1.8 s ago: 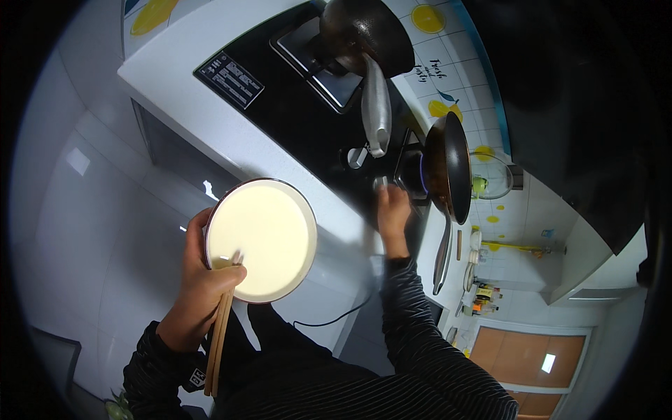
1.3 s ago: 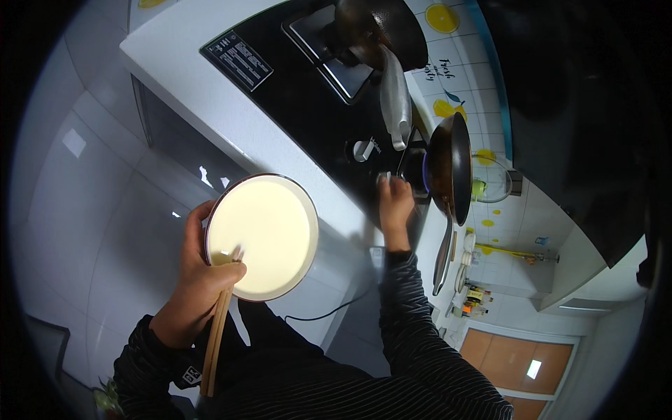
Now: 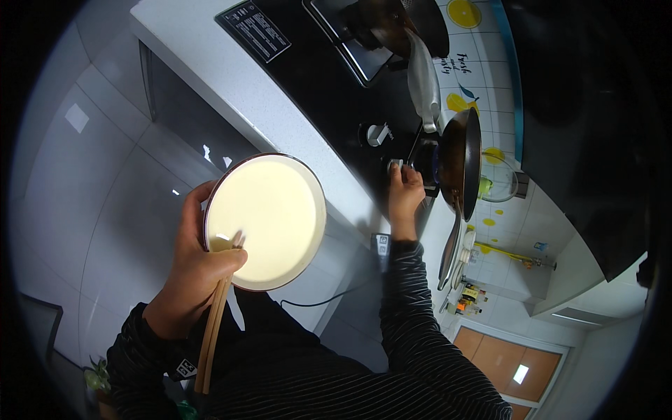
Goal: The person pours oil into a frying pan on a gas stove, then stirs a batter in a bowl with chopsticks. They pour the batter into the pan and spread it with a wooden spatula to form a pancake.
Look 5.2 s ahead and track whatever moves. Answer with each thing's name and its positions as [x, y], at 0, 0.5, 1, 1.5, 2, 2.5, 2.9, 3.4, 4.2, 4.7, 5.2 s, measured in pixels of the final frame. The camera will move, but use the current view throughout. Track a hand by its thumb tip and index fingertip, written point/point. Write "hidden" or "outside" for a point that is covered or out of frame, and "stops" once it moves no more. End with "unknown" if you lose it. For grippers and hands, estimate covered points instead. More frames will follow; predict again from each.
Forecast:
white bowl of batter: [265, 222] [304, 224] [416, 190] [509, 188] [522, 180] [516, 179] [511, 178] [498, 169] [484, 151] [486, 152] [498, 161]
pair of wooden chopsticks: [215, 314] [239, 317] [342, 240] [512, 207] [534, 207] [519, 183] [514, 176] [504, 161] [492, 137] [495, 138] [508, 152]
wooden spatula: hidden [395, 200] [384, 237] [434, 261] [456, 234] [480, 214] [480, 214] [477, 217] stops
left hand: [240, 256]/[226, 187] [280, 254]/[267, 183] [411, 202]/[403, 154] [521, 204]/[502, 169] [534, 197]/[518, 168] [518, 183]/[516, 174] [514, 181]/[508, 173] [505, 167]/[498, 159] [496, 157]/[479, 133] [500, 157]/[482, 135] [509, 166]/[497, 147]
right hand: [394, 165]/[402, 167] [392, 215]/[402, 213] [380, 250]/[381, 250] [423, 279]/[422, 276] [444, 253]/[443, 250] [467, 238]/[469, 227] [470, 237]/[470, 228] [466, 241]/[465, 232] unknown

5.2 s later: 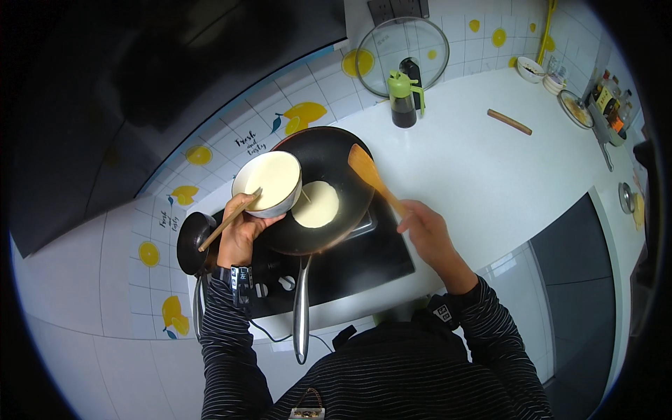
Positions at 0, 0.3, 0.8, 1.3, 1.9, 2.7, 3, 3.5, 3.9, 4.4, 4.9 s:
white bowl of batter: [267, 185] [264, 181] [261, 182] [259, 186] [259, 192] [267, 199] [266, 201] [266, 198] [266, 198] stops
pair of wooden chopsticks: [228, 222] [223, 222] [219, 225] [215, 231] [215, 238] [225, 244] [224, 247] [226, 244] [224, 244] [218, 250] [221, 249]
wooden spatula: [376, 182] [376, 176] [374, 177] [336, 226] [326, 222] [316, 191] [328, 204] [320, 188] [313, 192] [322, 208] [322, 186]
left hand: [250, 199]/[257, 184] [247, 199]/[253, 184] [241, 194]/[257, 181] [237, 200]/[255, 184] [238, 206]/[254, 189] [248, 213]/[263, 196] [248, 216]/[262, 198] [248, 212]/[263, 195] [247, 212]/[262, 194] [238, 221]/[251, 211] [244, 216]/[257, 201]
right hand: [408, 213]/[400, 206] [411, 210]/[401, 198] [404, 216]/[399, 205] [355, 247]/[353, 257] [330, 239]/[326, 245] [333, 224]/[324, 232] [334, 229]/[326, 233] [333, 229]/[322, 231] [330, 227]/[320, 232] [332, 226]/[328, 234] [339, 218]/[326, 225]

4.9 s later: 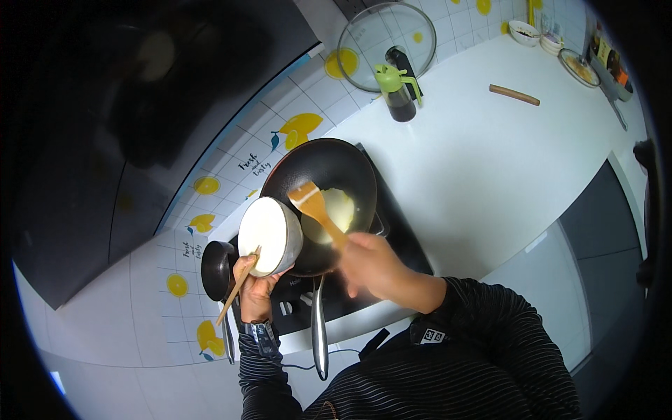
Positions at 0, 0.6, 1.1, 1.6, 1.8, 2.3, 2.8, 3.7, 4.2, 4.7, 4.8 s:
white bowl of batter: [270, 236] [266, 240] [269, 246] [263, 255] [264, 252] [261, 243] [243, 256] [417, 246] [442, 191] stops
pair of wooden chopsticks: [237, 287] [232, 290] [231, 292] [229, 295] [229, 295] [227, 293] [215, 314] [419, 313] [448, 243] [446, 238] [446, 237]
wooden spatula: [320, 215] [312, 212] [294, 216] [325, 231] [318, 231] [318, 246] [323, 192] [406, 167] [450, 159] [440, 157] [441, 157]
left hand: [252, 255]/[264, 234] [249, 256]/[265, 232] [250, 262]/[268, 238] [242, 262]/[257, 257] [242, 264]/[260, 253] [242, 260]/[260, 238] [234, 278]/[245, 250] [412, 261]/[408, 243] [441, 207]/[429, 195] stops
right hand: [342, 246]/[331, 253] [335, 240]/[326, 245] [334, 233]/[325, 239] [348, 247]/[339, 258] [340, 253]/[331, 263] [330, 264]/[326, 272] [355, 207]/[351, 218] [453, 172]/[445, 181] [482, 174]/[475, 178] [470, 171]/[462, 174] [471, 170]/[463, 173]

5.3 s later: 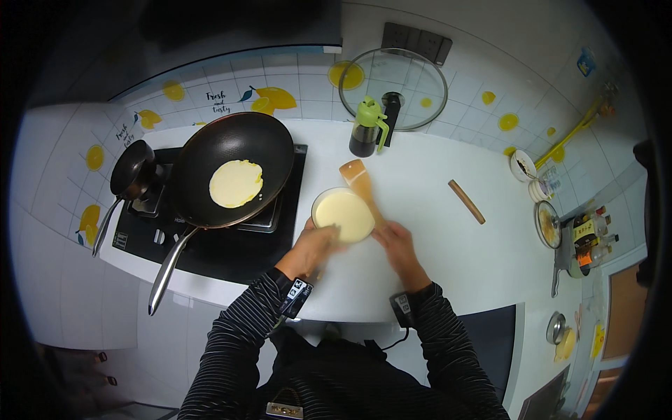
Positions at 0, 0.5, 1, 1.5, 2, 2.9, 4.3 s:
pair of wooden chopsticks: [322, 256] [329, 263] [336, 249] [332, 244] stops
wooden spatula: [366, 195] [365, 203] [365, 209] [367, 204] [331, 190] [248, 142] [275, 155]
large black frying pan: [232, 170] [232, 170] [232, 170] [232, 170] [232, 170] [214, 167] [206, 157]
left hand: [340, 229]/[330, 212] [337, 232]/[338, 230] [334, 224]/[345, 232] [313, 217]/[336, 241] [240, 264]/[258, 276] [183, 253]/[193, 257] [162, 219]/[164, 223]
right hand: [382, 225]/[374, 223] [378, 232]/[373, 233] [378, 239]/[369, 239] [381, 237]/[373, 236] [347, 246]/[339, 236] [267, 154]/[270, 159] [300, 178]/[299, 178]

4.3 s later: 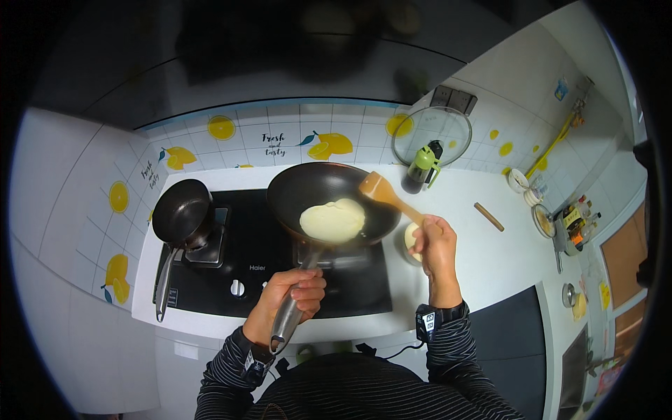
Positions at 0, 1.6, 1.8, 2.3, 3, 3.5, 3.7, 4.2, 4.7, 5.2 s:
wooden spatula: [397, 203] [413, 194] [413, 193] [412, 190] [407, 198] [393, 205] [389, 207] [388, 208] [383, 202] [365, 201]
large black frying pan: [334, 205] [348, 196] [346, 185] [336, 171] [329, 176] [324, 192] [326, 197] [326, 201] [322, 203] [315, 209]
left hand: [310, 270]/[319, 274] [306, 302]/[313, 300] [310, 304]/[317, 299] [314, 308]/[317, 300] [310, 313]/[311, 301] [301, 305]/[301, 297] [300, 300]/[302, 294] [291, 285]/[296, 283] [287, 281]/[293, 279] [294, 297]/[296, 296]
right hand: [427, 219]/[420, 220] [447, 213]/[440, 212] [447, 213]/[441, 212] [450, 217]/[441, 213] [442, 223]/[434, 220] [424, 226]/[417, 224] [419, 225]/[412, 224] [417, 223]/[409, 222] [412, 207]/[405, 210] [400, 180]/[396, 191]

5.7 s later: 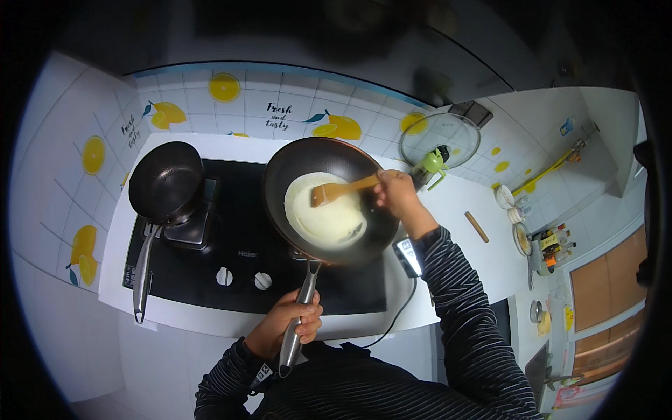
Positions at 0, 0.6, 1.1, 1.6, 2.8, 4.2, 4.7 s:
wooden spatula: [345, 189] [378, 203] [348, 213] [374, 209] [389, 198] [372, 181] [361, 191]
left hand: [315, 308]/[317, 304] [308, 295]/[317, 302] [307, 295]/[321, 300] [308, 301]/[319, 303] [300, 306]/[310, 306] [293, 315]/[303, 306] [306, 310]/[313, 301]
right hand: [380, 170]/[377, 177] [405, 183]/[403, 191] [382, 193]/[379, 201] [405, 189]/[401, 196] [411, 174]/[412, 181] [394, 146]/[391, 153] [380, 205]/[376, 197]

